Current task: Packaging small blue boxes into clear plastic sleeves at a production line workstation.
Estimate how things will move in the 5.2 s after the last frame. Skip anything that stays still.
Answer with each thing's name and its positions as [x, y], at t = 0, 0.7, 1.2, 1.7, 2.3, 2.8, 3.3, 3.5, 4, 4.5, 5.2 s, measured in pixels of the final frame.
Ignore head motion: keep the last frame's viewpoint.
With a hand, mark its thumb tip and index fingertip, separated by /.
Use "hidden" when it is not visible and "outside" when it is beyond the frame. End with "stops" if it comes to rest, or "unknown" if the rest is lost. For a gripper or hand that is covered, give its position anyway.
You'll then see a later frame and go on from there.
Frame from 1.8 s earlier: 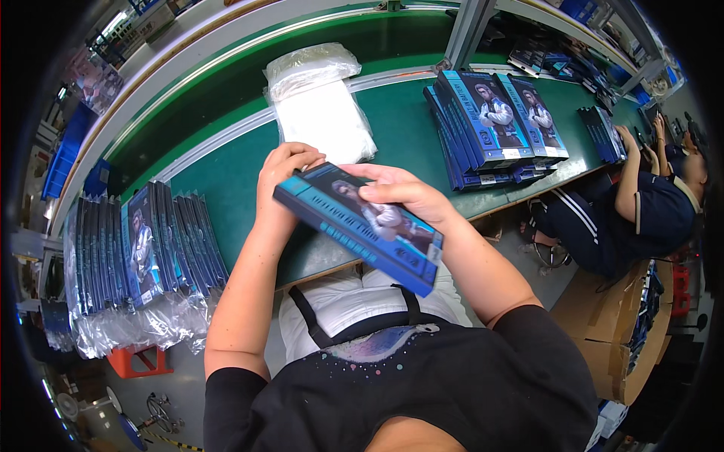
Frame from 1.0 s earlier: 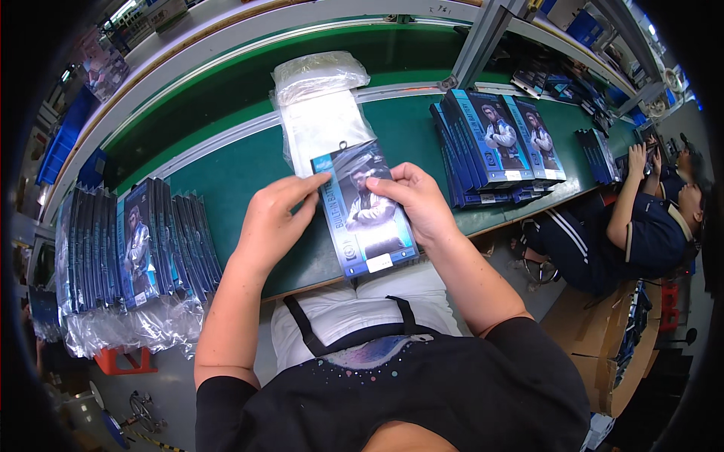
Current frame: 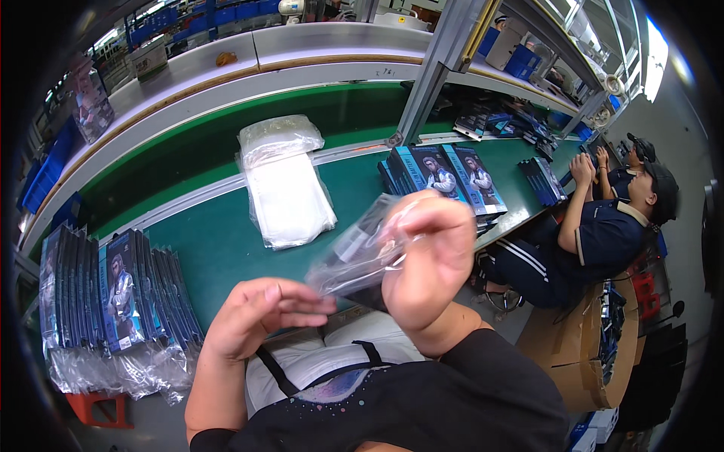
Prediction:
blue battery box: [360, 271] [118, 274] [119, 288] stops
clear plastic sleeve: [362, 251] [116, 286] [120, 300] stops
blue battery box: [430, 175] [438, 188] [388, 202] [330, 282] [325, 270] [327, 280] [307, 310] [305, 311] [255, 280] [339, 267] [260, 332]
clear plastic sleeve: [290, 199] [290, 199] [290, 199] [297, 194] [293, 193] [297, 201] [271, 252] [272, 262] [241, 250] [326, 273] [252, 338]
left hand: [264, 281]/[315, 285] [130, 312]/[108, 278] [277, 252]/[285, 235] [269, 236]/[276, 229] [258, 236]/[263, 229] [272, 262]/[284, 236] [259, 254]/[275, 246] [271, 268]/[277, 260] [237, 267]/[252, 257] [232, 285]/[280, 283] [200, 358]/[224, 301]
right hand: [390, 232]/[387, 226] [399, 167]/[431, 142] [376, 210]/[395, 166] [330, 249]/[303, 238] [321, 241]/[308, 223] [324, 249]/[326, 237] [306, 272]/[302, 254] [308, 273]/[308, 260] [307, 332]/[288, 236] [293, 325]/[280, 323] [322, 288]/[339, 300]

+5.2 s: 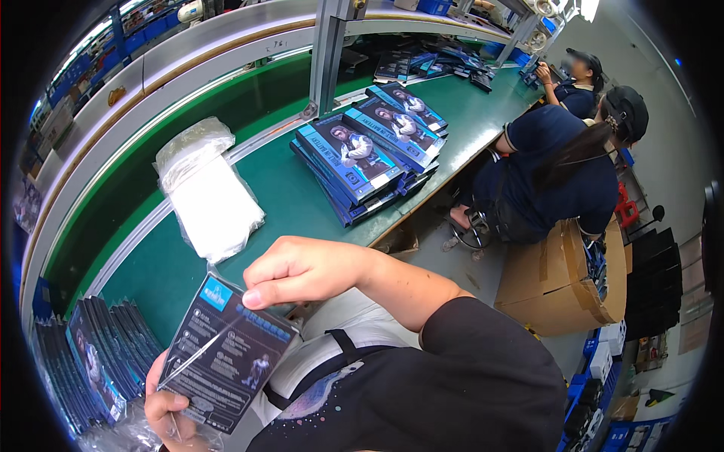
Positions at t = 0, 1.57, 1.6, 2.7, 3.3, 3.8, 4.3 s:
blue battery box: [226, 353] [89, 364] [89, 364] [89, 364] [89, 364] [89, 364] hidden
clear plastic sleeve: [221, 362] [96, 375] [96, 375] [96, 375] [96, 375] [96, 375] hidden
blue battery box: [351, 155] [284, 286] [284, 292] [252, 263] [196, 208] [220, 274] [79, 357]
clear plastic sleeve: [217, 210] [207, 211] [208, 214] [209, 217] [208, 218] [221, 285] [85, 366]
left hand: [175, 401]/[179, 337] [220, 260]/[220, 240] [220, 259]/[220, 240] [210, 263]/[204, 243] [237, 271]/[254, 251] [210, 302]/[224, 281] [100, 377]/[69, 360]
right hand: [248, 301]/[275, 305] [278, 251]/[255, 240] [272, 259]/[250, 248] [251, 242]/[262, 237] [265, 260]/[247, 195] [262, 386]/[210, 377] [307, 157]/[304, 135]

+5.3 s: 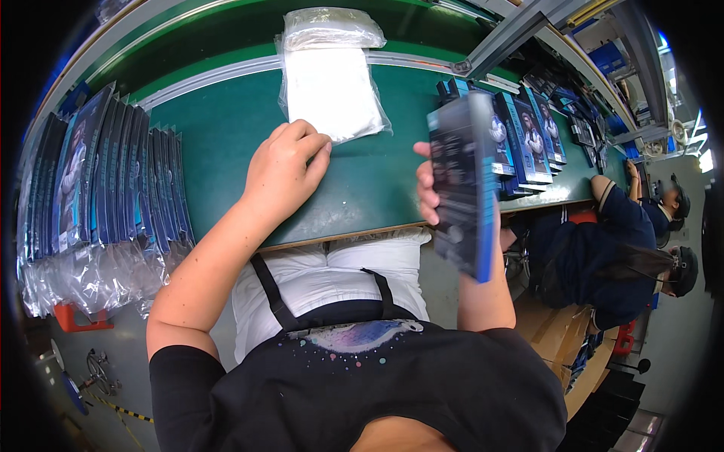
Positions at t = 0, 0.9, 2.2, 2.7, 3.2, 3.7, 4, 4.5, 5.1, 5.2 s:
blue battery box: [464, 186] [381, 208] [360, 125] [385, 184] [290, 206] [67, 164] [57, 181] [103, 145] [110, 130] [108, 125]
clear plastic sleeve: [333, 96] [333, 99] [402, 168] [375, 201] [273, 219] [69, 180] [59, 197] [105, 162] [119, 146] [117, 141]
stack of sleeved blue boxes: [127, 192] [127, 192] [127, 192] [127, 192] [127, 192] [127, 192] [127, 192] [137, 182] [136, 177] [134, 175]
left hand: [327, 150]/[327, 146] [313, 153]/[323, 140] [364, 231]/[389, 215] [302, 222]/[341, 172] [211, 259]/[232, 175] [87, 181]/[69, 154] unknown
right hand: [473, 157]/[422, 147] [385, 176]/[386, 144] [471, 177]/[488, 147] [319, 261]/[291, 246] [416, 155]/[421, 157] [486, 120]/[485, 116] [520, 111]/[536, 98] [160, 186]/[196, 170] [144, 168]/[160, 177] [141, 165]/[156, 174]

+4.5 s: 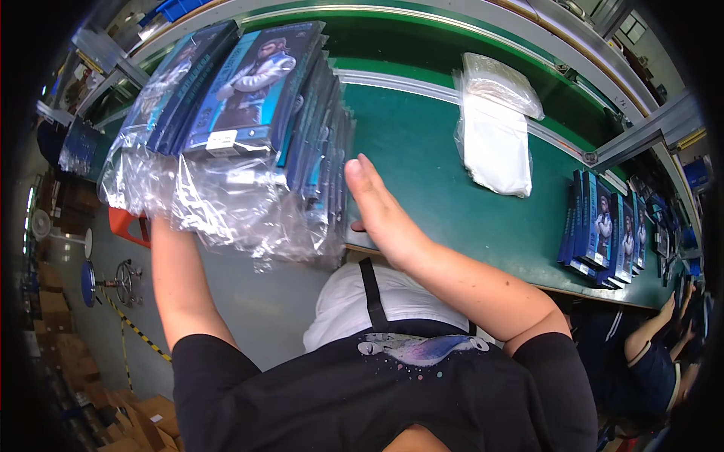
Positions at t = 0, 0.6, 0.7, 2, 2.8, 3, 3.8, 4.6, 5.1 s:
blue battery box: [255, 90] [282, 80] [282, 74] [272, 68] stops
clear plastic sleeve: [249, 107] [278, 100] [278, 94] [274, 84] stops
blue battery box: [597, 221] [597, 221] [597, 221] [583, 201] [512, 234] [510, 233] [488, 242] [569, 268] [497, 238]
clear plastic sleeve: [496, 145] [496, 145] [496, 145] [496, 146] [499, 140] [499, 141] [476, 163] [561, 289] [487, 240]
stack of sleeved blue boxes: [271, 141] [279, 137] [278, 134] [354, 128] stops
left hand: [154, 143]/[182, 131] [181, 155]/[209, 144] [182, 155]/[211, 143] [472, 174]/[486, 169] [470, 158]/[472, 154] [471, 162]/[476, 157] [480, 170]/[488, 176] [517, 220]/[528, 249] [433, 259]/[469, 221]
right hand: [357, 164]/[365, 162] [331, 136]/[323, 151] [328, 132]/[319, 146] [574, 217]/[600, 199] [531, 213]/[512, 183] [528, 212]/[521, 183] [500, 236]/[508, 214] [570, 276]/[583, 257] [567, 229]/[566, 229]

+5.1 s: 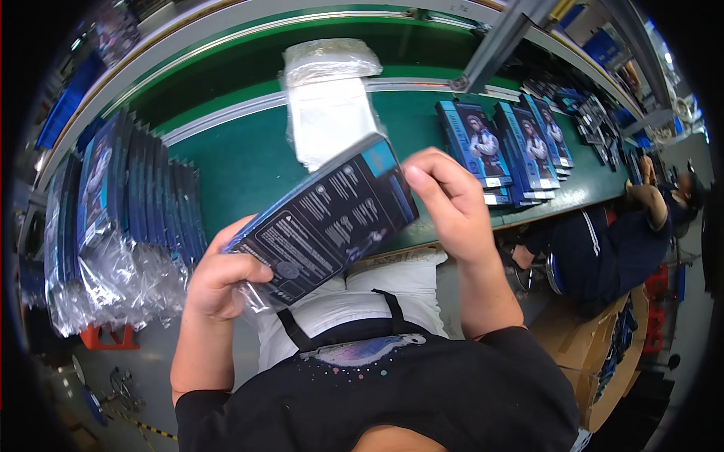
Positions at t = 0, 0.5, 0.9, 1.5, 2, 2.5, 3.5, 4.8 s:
blue battery box: [328, 224] [93, 173] [87, 178] [85, 186] stops
clear plastic sleeve: [317, 232] [91, 189] [86, 195] [85, 204] stops
blue battery box: [475, 142] [475, 142] [475, 142] [462, 146] [364, 238] [375, 218] [312, 190] [284, 130]
clear plastic sleeve: [331, 119] [331, 119] [331, 119] [330, 126] [337, 120] [332, 122] [271, 136] [282, 171]
left hand: [262, 276]/[293, 221] [98, 218]/[78, 173] [95, 205]/[77, 177] [316, 169]/[327, 157] [317, 166]/[325, 151] [304, 166]/[311, 156] [279, 146]/[299, 139] [240, 158]/[269, 138]
right hand: [413, 175]/[415, 174] [470, 146]/[474, 135] [452, 164]/[484, 137] [450, 152]/[477, 132] [377, 194]/[351, 171] [379, 185]/[365, 157] [354, 257]/[360, 165] [303, 266]/[304, 268]

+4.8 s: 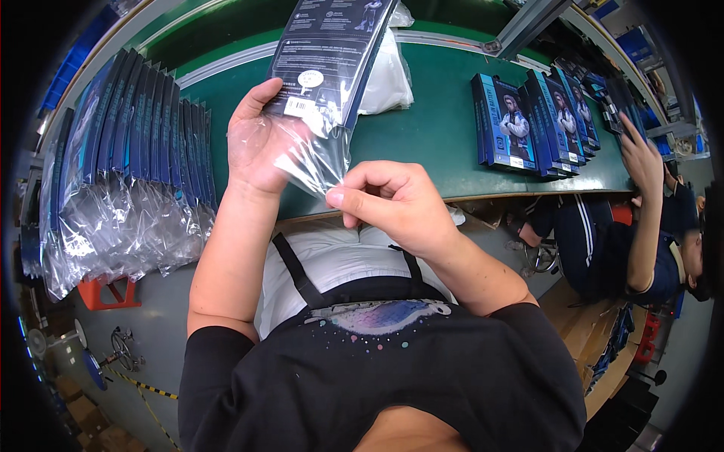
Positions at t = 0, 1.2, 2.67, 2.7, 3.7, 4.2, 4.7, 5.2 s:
blue battery box: [330, 51] [56, 166] hidden hidden hidden hidden hidden hidden
clear plastic sleeve: [319, 96] [56, 182] hidden hidden hidden hidden hidden hidden
blue battery box: [507, 124] [496, 117] [358, 160] [360, 159] [351, 157] [325, 107] [497, 107] [432, 128]
clear plastic sleeve: [385, 79] [385, 79] [332, 56] [329, 56] [325, 72] [313, 78] [526, 121] [468, 146]
stack of sleeved blue boxes: [141, 149] [141, 149] [141, 149] [141, 149] [141, 149] [141, 149] [102, 177] [101, 180]
left hand: [271, 84]/[305, 65] [53, 177]/[43, 158] [311, 109]/[319, 98] [308, 104]/[314, 95] [299, 100]/[302, 98] [319, 109]/[348, 103] [239, 144]/[208, 125] [225, 145]/[197, 128]
right hand: [333, 200]/[333, 203] [463, 132]/[499, 109] [370, 126]/[348, 111] [369, 123]/[348, 110] [369, 129]/[384, 132] [343, 191]/[385, 70] [587, 149]/[586, 127] [514, 124]/[509, 113]

